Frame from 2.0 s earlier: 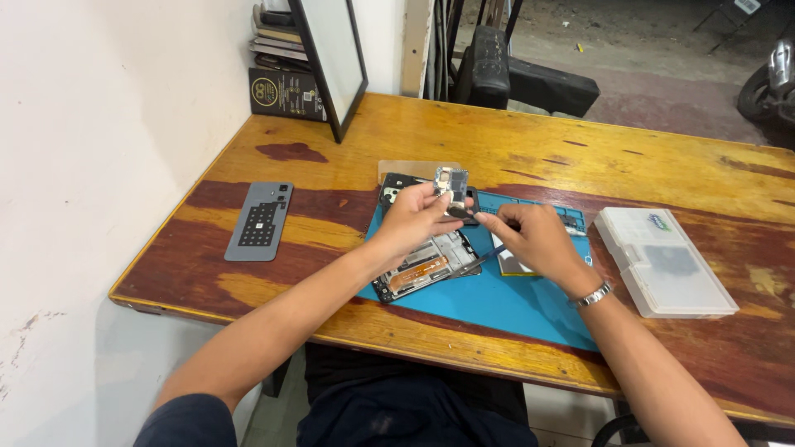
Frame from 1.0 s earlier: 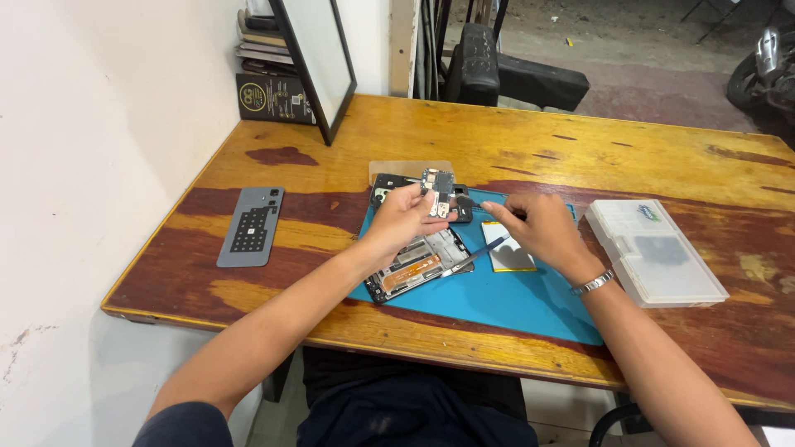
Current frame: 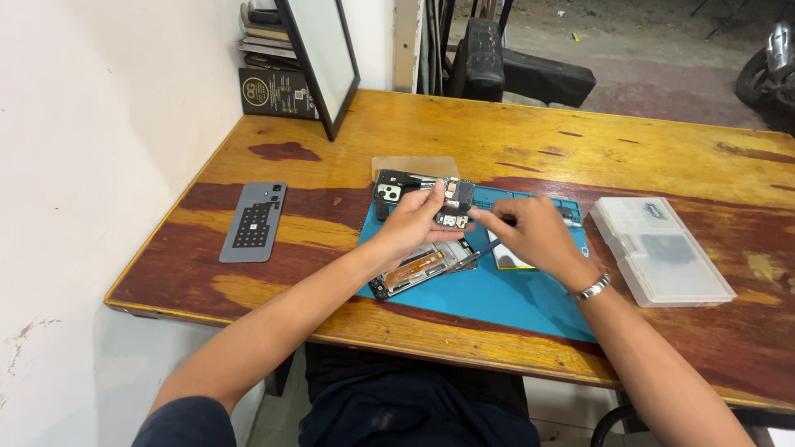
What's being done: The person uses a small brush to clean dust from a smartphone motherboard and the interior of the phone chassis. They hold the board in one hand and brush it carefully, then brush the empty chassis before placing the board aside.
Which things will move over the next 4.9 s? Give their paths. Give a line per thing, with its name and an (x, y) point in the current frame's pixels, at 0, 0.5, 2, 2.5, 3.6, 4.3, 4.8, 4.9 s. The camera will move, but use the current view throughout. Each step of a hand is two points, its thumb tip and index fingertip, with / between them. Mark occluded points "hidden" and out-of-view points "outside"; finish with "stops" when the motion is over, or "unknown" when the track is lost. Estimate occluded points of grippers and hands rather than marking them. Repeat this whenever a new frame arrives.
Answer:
smartphone motherboard: (456, 202) (452, 202) (407, 200) (399, 192) (393, 189) (387, 185) stops
small black brush: (487, 215) (482, 217) (456, 228) (451, 229) (437, 221) (433, 216) stops
left hand: (441, 181)/(465, 202) (437, 183)/(462, 200) (396, 157)/(420, 185) (377, 148)/(409, 173) (380, 154)/(405, 154) (356, 146)/(397, 149) stops
right hand: (475, 215)/(500, 234) (472, 217)/(496, 236) (459, 236)/(462, 238) (454, 245)/(438, 213) (456, 255)/(434, 216) (455, 252)/(433, 210) (453, 247)/(433, 208) (455, 244)/(436, 205)

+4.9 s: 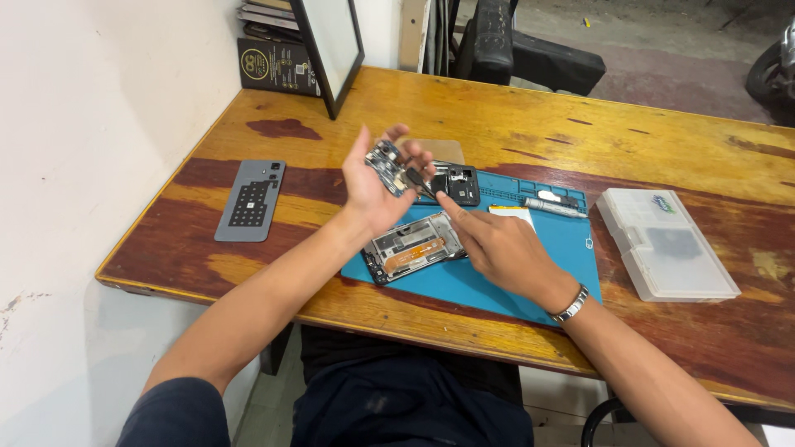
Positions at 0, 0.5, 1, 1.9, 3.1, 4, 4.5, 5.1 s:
smartphone motherboard: (390, 168) (394, 168) (394, 168) (410, 181) (419, 192) (409, 181) (411, 185) (406, 180)
small black brush: (439, 199) (442, 198) (438, 199) (435, 203) (455, 197) (439, 209) stops
left hand: (362, 126)/(403, 130) (368, 126)/(408, 130) (366, 128)/(408, 132) (383, 136)/(431, 148) (397, 136)/(459, 160) (371, 127)/(447, 150) (382, 137)/(456, 162) (366, 130)/(444, 155)
right hand: (459, 232)/(440, 191) (458, 234)/(442, 191) (454, 236)/(438, 195) (452, 235)/(433, 196) (465, 219)/(451, 181) (458, 238)/(437, 206) stops

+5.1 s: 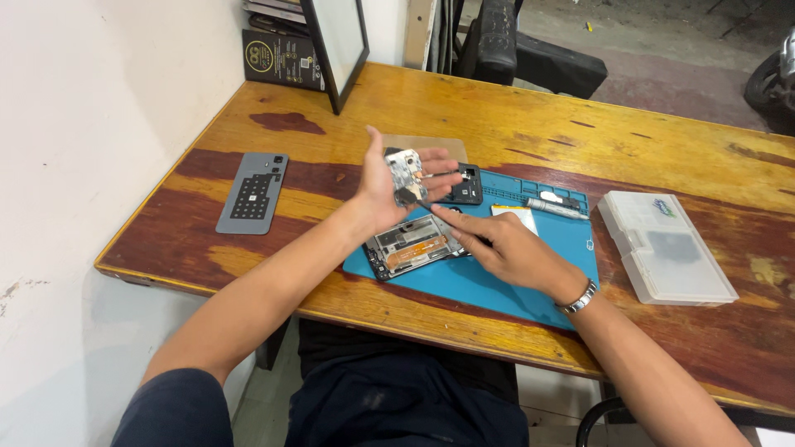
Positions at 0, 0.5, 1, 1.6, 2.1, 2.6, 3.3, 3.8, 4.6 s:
small black brush: (437, 210) (441, 213) (442, 215) (453, 203) (457, 204) (459, 198) (449, 220) (462, 216) (478, 208)
left hand: (367, 125)/(445, 152) (391, 137)/(450, 158) (380, 134)/(431, 160) (400, 139)/(413, 156) (402, 136)/(415, 156) (397, 128)/(411, 156) (388, 123)/(413, 155) (406, 128)/(426, 170) (386, 115)/(420, 161)
right hand: (457, 237)/(434, 207) (460, 240)/(439, 208) (461, 237)/(438, 208) (464, 224)/(444, 195) (468, 222)/(449, 192) (468, 215)/(451, 186) (460, 236)/(439, 211) (474, 228)/(479, 217) (488, 218)/(493, 208)

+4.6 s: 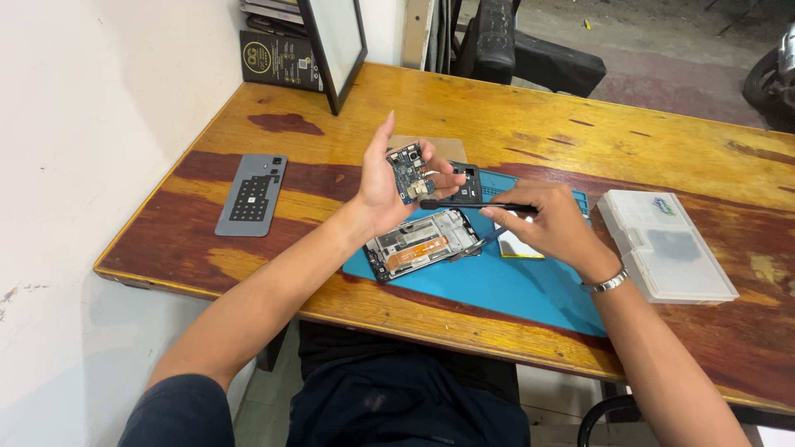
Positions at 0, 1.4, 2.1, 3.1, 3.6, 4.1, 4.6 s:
smartphone motherboard: (409, 173) (426, 187) (427, 193) (419, 182) stops
small black brush: (478, 206) (478, 186) (472, 195) (466, 201) stops
left hand: (386, 114)/(420, 160) (418, 146)/(446, 164) (423, 145)/(459, 170) (408, 128)/(454, 153) (406, 126)/(452, 152) (400, 122)/(451, 149) (405, 125)/(454, 160)
right hand: (488, 216)/(493, 206) (488, 196)/(499, 209) (477, 205)/(491, 213) (470, 212)/(485, 221) (470, 215)/(485, 226) (476, 211)/(503, 220) (475, 211)/(495, 222)

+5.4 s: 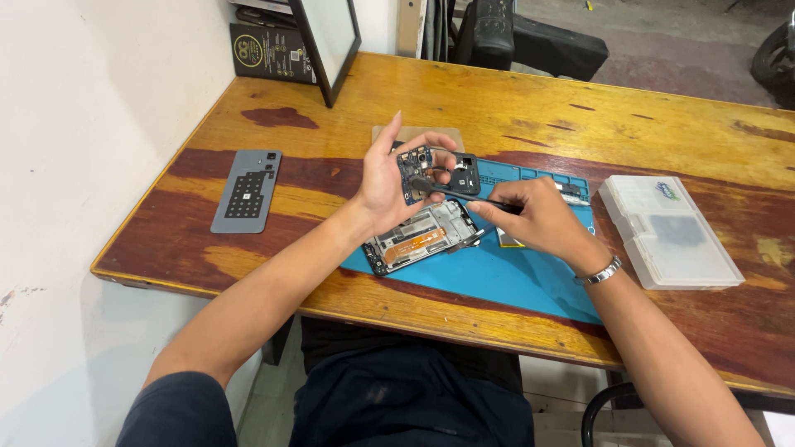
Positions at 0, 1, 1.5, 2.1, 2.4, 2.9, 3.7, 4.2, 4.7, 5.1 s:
smartphone motherboard: (416, 174) (415, 179) (417, 183) (414, 180) (417, 182) (416, 182) (431, 181) (465, 195) (499, 189) (497, 186)
small black brush: (466, 196) (467, 173) (459, 186) (463, 191) (471, 179) (472, 190) (494, 147) (480, 150) (507, 143) (510, 195)
left hand: (394, 113)/(447, 147) (403, 118)/(456, 159) (399, 118)/(441, 164) (394, 113)/(436, 160) (399, 119)/(441, 164) (396, 118)/(437, 162) (413, 132)/(441, 160) (460, 165)/(462, 161) (450, 202)/(429, 205) (444, 218)/(428, 207)
right hand: (474, 210)/(496, 223) (479, 190)/(490, 199) (472, 197)/(486, 210) (474, 200)/(496, 217) (484, 190)/(494, 199) (484, 200)/(501, 205) (473, 204)/(504, 191) (459, 215)/(493, 191) (505, 195)/(527, 183) (489, 194)/(510, 215)

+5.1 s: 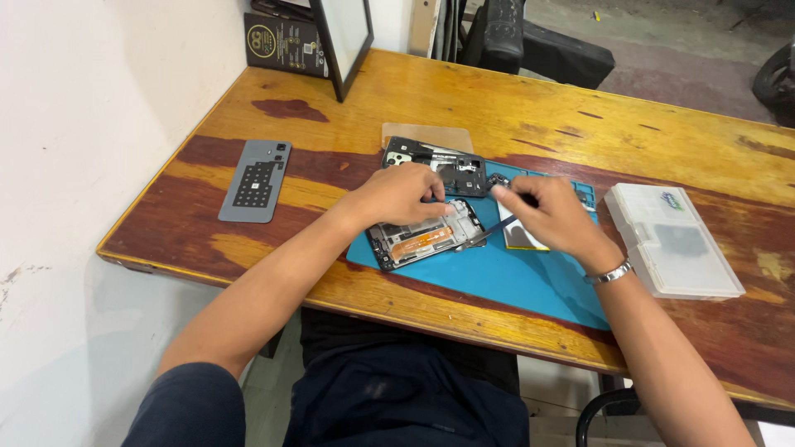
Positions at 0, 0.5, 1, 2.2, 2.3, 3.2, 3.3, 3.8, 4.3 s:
small black brush: (517, 195) (482, 209) (496, 216) (483, 210) (491, 204) (500, 215) (498, 216) (494, 220) (492, 219)
right hand: (496, 193)/(516, 215) (488, 214)/(517, 227) (514, 215)/(539, 221) (490, 211)/(523, 225) (500, 205)/(538, 221) (513, 213)/(546, 226) (511, 216)/(539, 222) (509, 220)/(541, 230) (508, 218)/(535, 224)

